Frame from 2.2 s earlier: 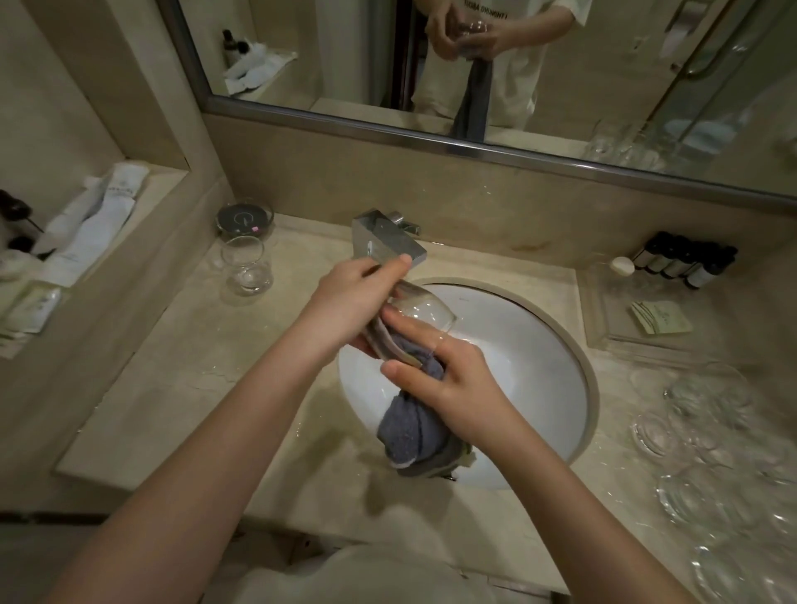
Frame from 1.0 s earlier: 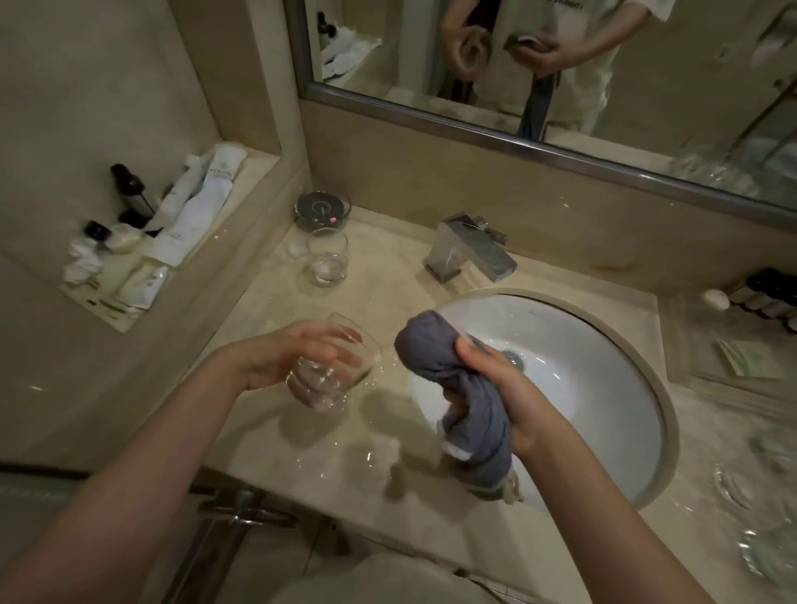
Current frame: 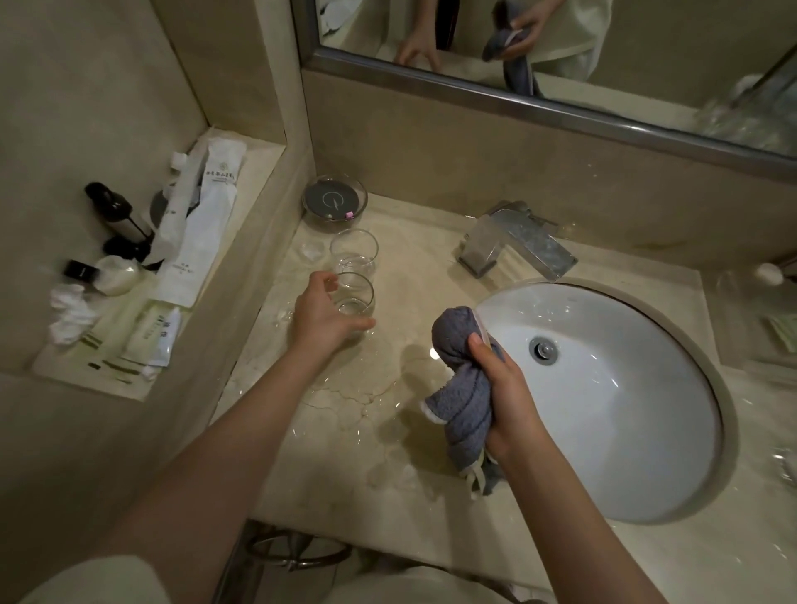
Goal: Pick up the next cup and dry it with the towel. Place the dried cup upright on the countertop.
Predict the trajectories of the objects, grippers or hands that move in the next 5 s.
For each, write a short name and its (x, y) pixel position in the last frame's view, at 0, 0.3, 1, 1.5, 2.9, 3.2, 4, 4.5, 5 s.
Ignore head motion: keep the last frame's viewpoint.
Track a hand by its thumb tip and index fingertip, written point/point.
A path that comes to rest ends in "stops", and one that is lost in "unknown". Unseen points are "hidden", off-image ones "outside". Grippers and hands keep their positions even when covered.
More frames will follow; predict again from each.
blue-gray towel: (463, 396) (458, 399) (652, 477) outside outside outside outside outside outside
left hand: (376, 319)/(336, 277) (377, 325)/(332, 274) (572, 398)/(560, 359) (794, 488)/(782, 449) outside outside outside outside outside
right hand: (466, 338)/(452, 331) (461, 343)/(448, 335) (718, 429)/(664, 404) outside outside outside outside outside outside

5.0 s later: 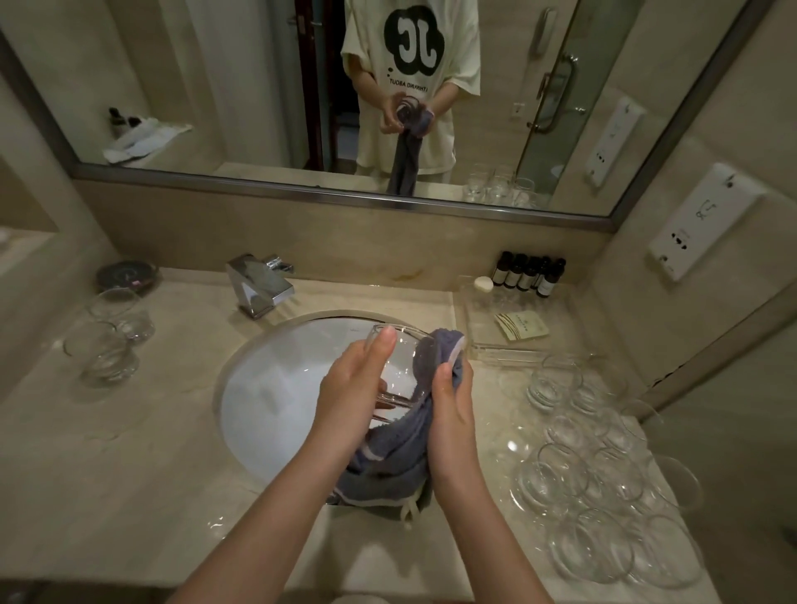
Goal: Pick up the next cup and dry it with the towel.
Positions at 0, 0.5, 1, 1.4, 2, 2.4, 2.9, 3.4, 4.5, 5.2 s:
blue-gray towel: (398, 442) (382, 443) (379, 453) (385, 445) (386, 448) (397, 437) (349, 449) (260, 463) (60, 441) (9, 441)
clear glass cup: (398, 370) (370, 378) (368, 388) (374, 379) (382, 384) (358, 378) (360, 384) (261, 378) (33, 350) outside
left hand: (389, 322)/(392, 341) (384, 335)/(379, 352) (385, 354)/(386, 355) (391, 370)/(371, 350) (410, 381)/(382, 341) (357, 331)/(356, 351) (362, 322)/(362, 345) (259, 322)/(275, 344) (59, 269)/(85, 341) (36, 286)/(46, 325)
right hand: (440, 361)/(444, 338) (415, 359)/(432, 329) (421, 369)/(428, 344) (419, 364)/(433, 343) (420, 369)/(430, 350) (394, 388)/(411, 348) (308, 436)/(328, 364) (233, 423)/(236, 366) (32, 387)/(33, 355) outside/(2, 350)

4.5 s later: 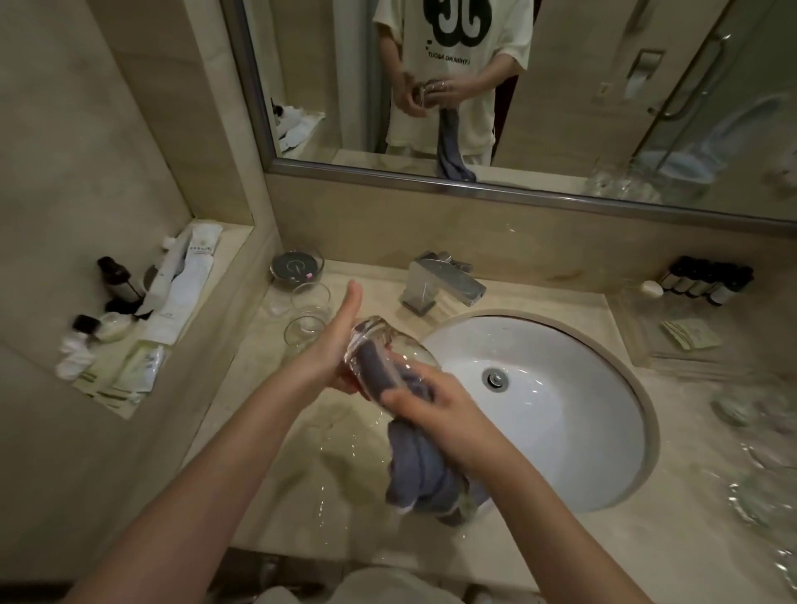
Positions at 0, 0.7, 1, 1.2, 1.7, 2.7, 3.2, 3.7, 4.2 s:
blue-gray towel: (417, 448) (348, 442) (343, 444) (339, 451) (342, 451) (355, 443) (371, 436) (380, 438) (391, 447)
clear glass cup: (389, 361) (340, 366) (327, 374) (329, 377) (331, 374) (304, 389) (276, 408) (290, 397) (304, 383)
left hand: (371, 278)/(397, 350) (347, 293)/(341, 329) (307, 316)/(323, 331) (331, 330)/(330, 363) (335, 319)/(332, 340) (336, 332)/(349, 373) (282, 417)/(313, 385) (315, 402)/(288, 362) (322, 407)/(294, 360)
right hand: (380, 394)/(367, 363) (298, 407)/(312, 352) (306, 391)/(298, 374) (297, 404)/(294, 359) (304, 405)/(295, 361) (304, 391)/(295, 378) (342, 390)/(333, 381) (377, 386)/(365, 380) (388, 394)/(375, 392)

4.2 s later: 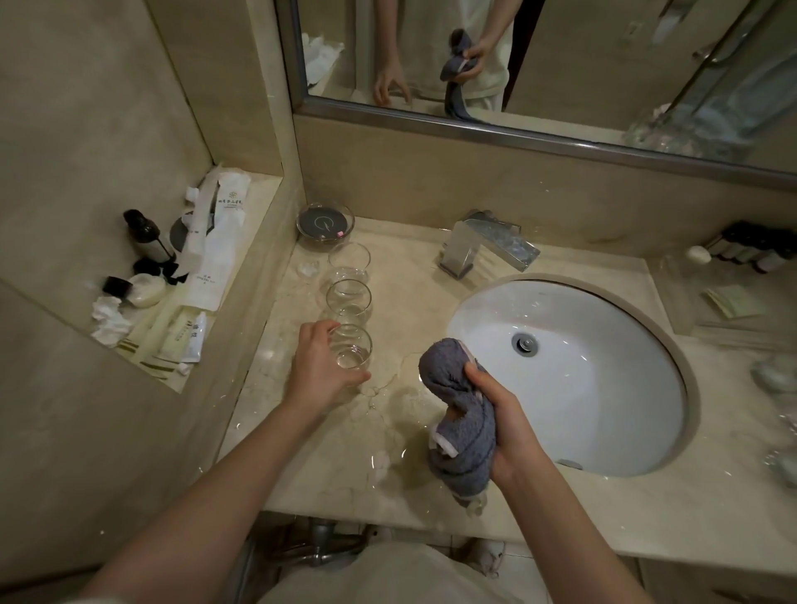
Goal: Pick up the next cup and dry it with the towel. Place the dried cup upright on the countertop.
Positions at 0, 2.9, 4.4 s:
blue-gray towel: (462, 421) (619, 465) (689, 379)
clear glass cup: (349, 350) hidden (423, 361)
clear glass cup: hidden outside (592, 313)
left hand: (369, 375)/(336, 326) outside (631, 283)/(586, 291)
right hand: (458, 366)/(440, 363) (658, 424)/(646, 420) (677, 319)/(737, 264)

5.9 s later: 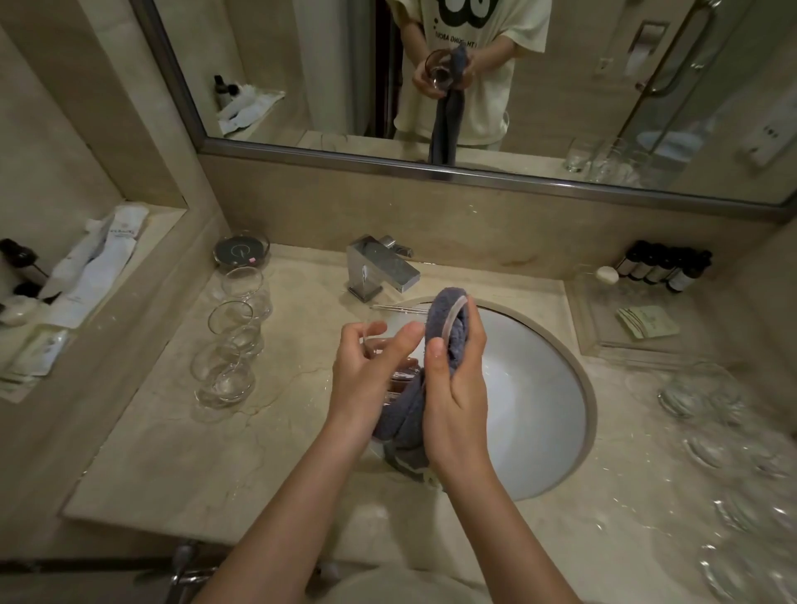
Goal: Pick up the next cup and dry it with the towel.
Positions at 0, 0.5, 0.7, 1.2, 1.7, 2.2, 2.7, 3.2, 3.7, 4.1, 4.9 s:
blue-gray towel: (417, 392) (419, 394) (426, 393) (444, 393) (424, 416) (414, 410) (447, 407) (424, 406) (441, 386) (429, 392) (419, 443)
clear glass cup: (398, 349) (404, 347) (407, 344) (398, 334) (419, 342) (434, 319) (440, 307) (429, 301) (415, 295) (424, 310) (391, 365)
left hand: (423, 325)/(394, 321) (381, 294)/(387, 317) (454, 364)/(401, 319) (374, 295)/(390, 311) (411, 285)/(404, 313) (451, 279)/(441, 305) (462, 309)/(465, 282) (458, 260)/(439, 267) (422, 280)/(457, 267) (429, 274)/(434, 294) (395, 352)/(409, 357)
right hand: (435, 333)/(465, 292) (446, 332)/(466, 294) (457, 330)/(470, 298) (442, 337)/(440, 302) (385, 392)/(382, 342) (397, 357)/(413, 303) (443, 372)/(418, 354) (397, 350)/(393, 298) (435, 362)/(401, 336) (397, 348)/(396, 326) (376, 409)/(380, 398)

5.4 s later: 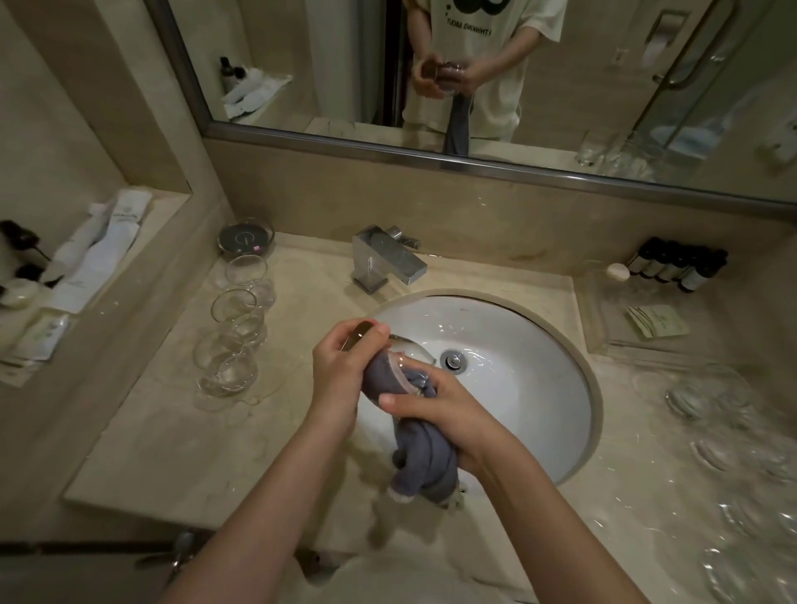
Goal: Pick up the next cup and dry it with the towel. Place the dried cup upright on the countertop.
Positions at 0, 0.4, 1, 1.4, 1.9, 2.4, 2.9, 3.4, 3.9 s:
blue-gray towel: (420, 438) (401, 434) (416, 448) (403, 420) (355, 426) (326, 423) (326, 428) stops
clear glass cup: (392, 364) (384, 362) (354, 405) (290, 398) (213, 411) (203, 405) stops
left hand: (391, 324)/(382, 328) (392, 313)/(380, 336) (394, 363)/(392, 403) (295, 378)/(326, 379) (235, 423)/(218, 369) (235, 432)/(197, 382) (232, 432)/(199, 380) (234, 423)/(208, 354) (233, 422)/(213, 365)
right hand: (378, 405)/(367, 370) (359, 405)/(353, 357) (362, 411)/(346, 409) (386, 355)/(373, 359) (339, 366)/(326, 371) (317, 365)/(308, 369) (320, 370)/(308, 376) (321, 377)/(309, 383) (325, 376)/(314, 383)

